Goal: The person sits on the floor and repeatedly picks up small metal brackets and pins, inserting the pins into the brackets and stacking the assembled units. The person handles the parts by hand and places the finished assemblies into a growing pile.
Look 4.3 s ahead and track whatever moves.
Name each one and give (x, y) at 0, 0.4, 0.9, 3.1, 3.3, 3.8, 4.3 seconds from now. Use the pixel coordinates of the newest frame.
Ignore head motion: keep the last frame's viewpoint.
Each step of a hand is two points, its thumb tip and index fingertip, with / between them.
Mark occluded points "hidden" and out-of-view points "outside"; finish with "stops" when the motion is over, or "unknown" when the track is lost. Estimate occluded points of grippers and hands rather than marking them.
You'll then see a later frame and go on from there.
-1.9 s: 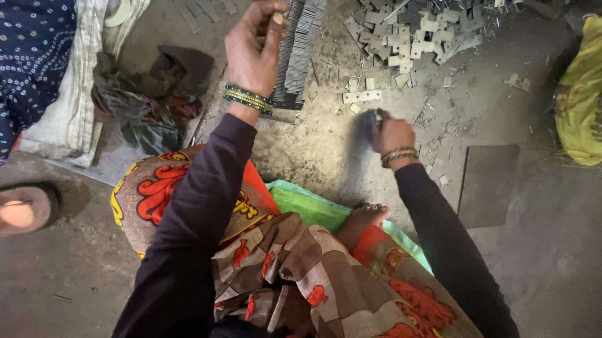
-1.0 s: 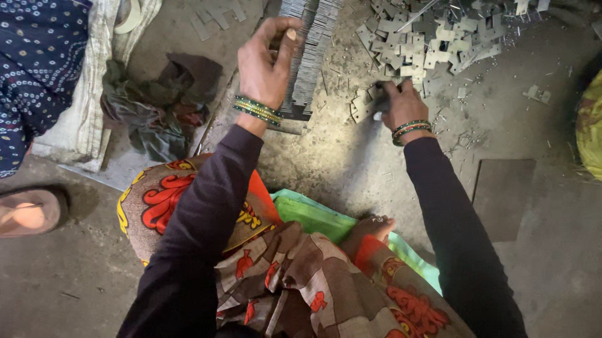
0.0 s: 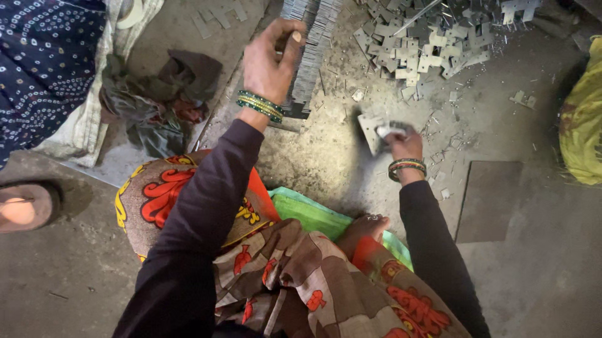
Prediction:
small black magnet: (399, 130) (384, 149) hidden hidden hidden hidden hidden
notched metal hinge plate: (373, 132) (372, 136) (282, 102) hidden hidden hidden hidden
left hand: (298, 33)/(301, 26) (308, 48)/(308, 37) (248, 36)/(233, 53) (293, 82)/(267, 8) (288, 83)/(271, 31) (286, 68)/(266, 15) (300, 42)/(283, 13)
right hand: (385, 132)/(391, 122) (390, 141)/(387, 141) (302, 113)/(296, 92) (298, 78)/(317, 63) (294, 87)/(323, 67) (340, 101)/(363, 72) (367, 71)/(380, 46)

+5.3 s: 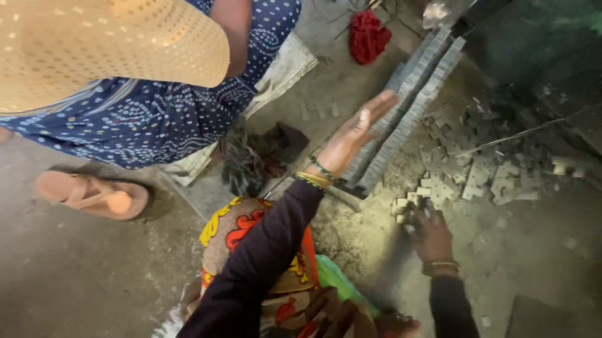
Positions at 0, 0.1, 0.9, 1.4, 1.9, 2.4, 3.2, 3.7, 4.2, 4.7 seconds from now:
small black magnet: (415, 210) (419, 215) (434, 244) (409, 231) (409, 236) (427, 247) (397, 237) (376, 240) (368, 215) (360, 191)
notched metal hinge plate: hidden hidden (425, 234) (415, 227) (406, 220) (416, 229) (398, 208) (346, 189) hidden hidden
left hand: (360, 113)/(389, 93) (373, 120)/(398, 106) (408, 187)/(414, 179) (365, 117)/(373, 114) (369, 121)/(378, 120) (390, 156)/(394, 150) (389, 212)/(389, 199) (339, 188)/(349, 182) (327, 152)/(327, 131) (336, 180)/(319, 170)
right hand: (410, 229)/(412, 206) (421, 237)/(424, 211) (423, 242)/(432, 235) (398, 233)/(424, 230) (399, 235)/(409, 236) (414, 240)/(420, 239) (390, 245)/(395, 229) (369, 243)/(375, 231) (343, 189)/(364, 171) (349, 196)/(367, 184)

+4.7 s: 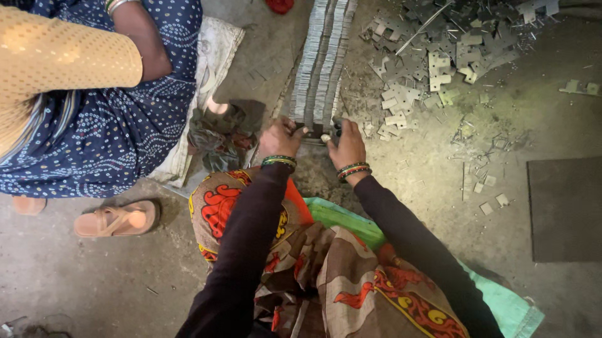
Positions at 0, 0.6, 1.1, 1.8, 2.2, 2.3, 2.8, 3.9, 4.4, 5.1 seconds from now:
small black magnet: (336, 131) (372, 157) (370, 161) (379, 178) (398, 140) (407, 124) (427, 152) (416, 142) (419, 165) (407, 166)
notched metal hinge plate: hidden hidden hidden hidden hidden hidden (400, 144) (381, 161) (375, 154) (381, 161)
notched metal hinge plate: hidden hidden hidden hidden hidden hidden hidden hidden (412, 146) (383, 177)
left hand: (307, 130)/(289, 128) (298, 132)/(283, 128) (296, 119)/(299, 112) (305, 127)/(320, 92) (319, 128)/(325, 90) (333, 129)/(332, 89) (380, 159)/(381, 140) (382, 155)/(378, 154) (370, 156)/(369, 146) (386, 145)/(384, 160)
right hand: (328, 140)/(339, 121) (362, 160)/(369, 149) (361, 164)/(364, 155) (374, 180)/(376, 171) (394, 148)/(401, 132) (403, 133)/(413, 115) (415, 151)/(426, 143) (408, 145)/(413, 136) (422, 155)/(422, 151) (402, 171)/(402, 160)

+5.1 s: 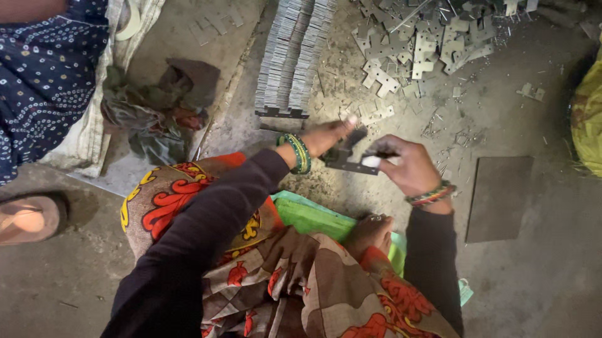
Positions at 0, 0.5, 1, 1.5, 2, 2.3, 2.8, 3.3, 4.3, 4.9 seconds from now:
small black magnet: (378, 156) (395, 148) (343, 131) (323, 116) (304, 101) (303, 98) (377, 107) (380, 124) (406, 128) (389, 157)
notched metal hinge plate: (346, 143) (322, 114) (280, 99) hidden hidden hidden hidden hidden hidden hidden
notched metal hinge plate: (352, 165) (324, 119) (282, 105) hidden hidden hidden hidden hidden hidden hidden
notched metal hinge plate: hidden hidden (401, 90) (401, 90) (401, 90) (401, 90) (401, 90) (396, 118) (414, 131) (342, 144)
left hand: (354, 127)/(348, 140) (303, 118)/(311, 110) (270, 96)/(273, 71) (247, 54)/(249, 40) (247, 103)/(225, 56) (245, 97)/(221, 50) (257, 86)/(248, 52) (338, 158)/(348, 150) (343, 141)/(341, 132) (337, 111)/(354, 125)
right hand: (372, 161)/(373, 149) (381, 147)/(386, 136) (335, 140)/(336, 119) (283, 99)/(292, 75) (283, 108)/(305, 92) (287, 105)/(310, 80) (386, 109)/(383, 91) (380, 141)/(387, 115) (397, 138)/(407, 134) (378, 158)/(391, 152)

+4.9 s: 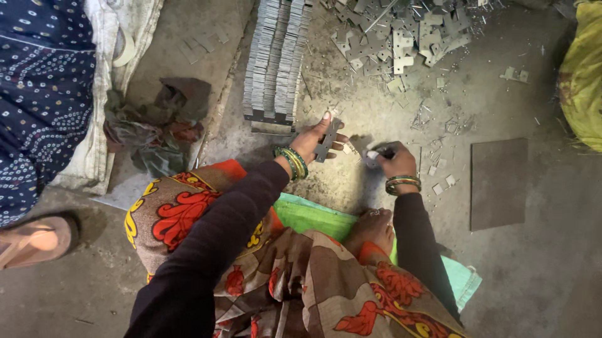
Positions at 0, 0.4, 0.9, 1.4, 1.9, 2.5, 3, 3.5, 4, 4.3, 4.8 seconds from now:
small black magnet: (384, 153) (360, 141) (374, 136) (370, 142) (366, 146) (363, 127) (360, 111) (364, 108) (366, 105) stops
notched metal hinge plate: (327, 140) (322, 155) (331, 155) (324, 132) (313, 140) (321, 136) (321, 134) hidden hidden hidden hidden
notched metal hinge plate: (363, 152) (358, 141) (358, 145) (348, 161) (352, 138) hidden hidden hidden hidden hidden hidden
left hand: (326, 113)/(345, 126) (333, 116)/(335, 122) (337, 124)/(343, 139) (318, 106)/(344, 114) (319, 109)/(333, 128) (326, 118)/(337, 130) (338, 115)/(347, 124) (346, 111)/(355, 121) (350, 103)/(360, 117) (352, 104)/(360, 119) (354, 105)/(364, 121)
right hand: (373, 155)/(386, 149) (349, 157)/(356, 130) (371, 147)/(373, 123) (347, 165)/(352, 145) (358, 154)/(364, 144) (355, 83)/(366, 44) (358, 126)/(357, 96) (369, 118)/(371, 97) (369, 122)/(368, 97) (371, 119)/(374, 94) (367, 122)/(370, 96)

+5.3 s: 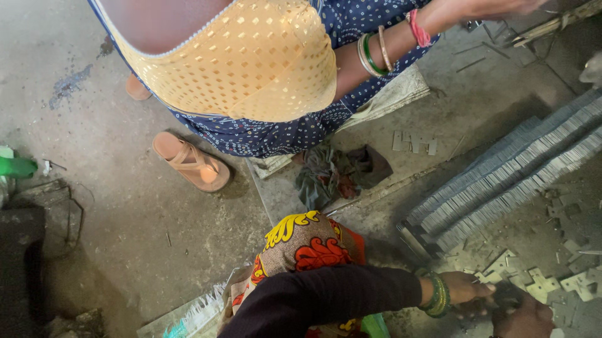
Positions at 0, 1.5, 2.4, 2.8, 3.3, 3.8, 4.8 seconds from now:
small black magnet: (507, 295) (509, 295) (496, 327) hidden hidden hidden outside
left hand: (500, 287)/(490, 304) (496, 289)/(488, 305) (493, 286)/(477, 299) (494, 295)/(467, 299) (459, 299)/(472, 296) (496, 271)/(491, 285) (453, 279)/(445, 291)
right hand: (497, 307)/(518, 287) (500, 313)/(521, 296) (486, 316)/(491, 314) (447, 308)/(456, 300) (466, 308)/(496, 305) (485, 314)/(507, 310) outside

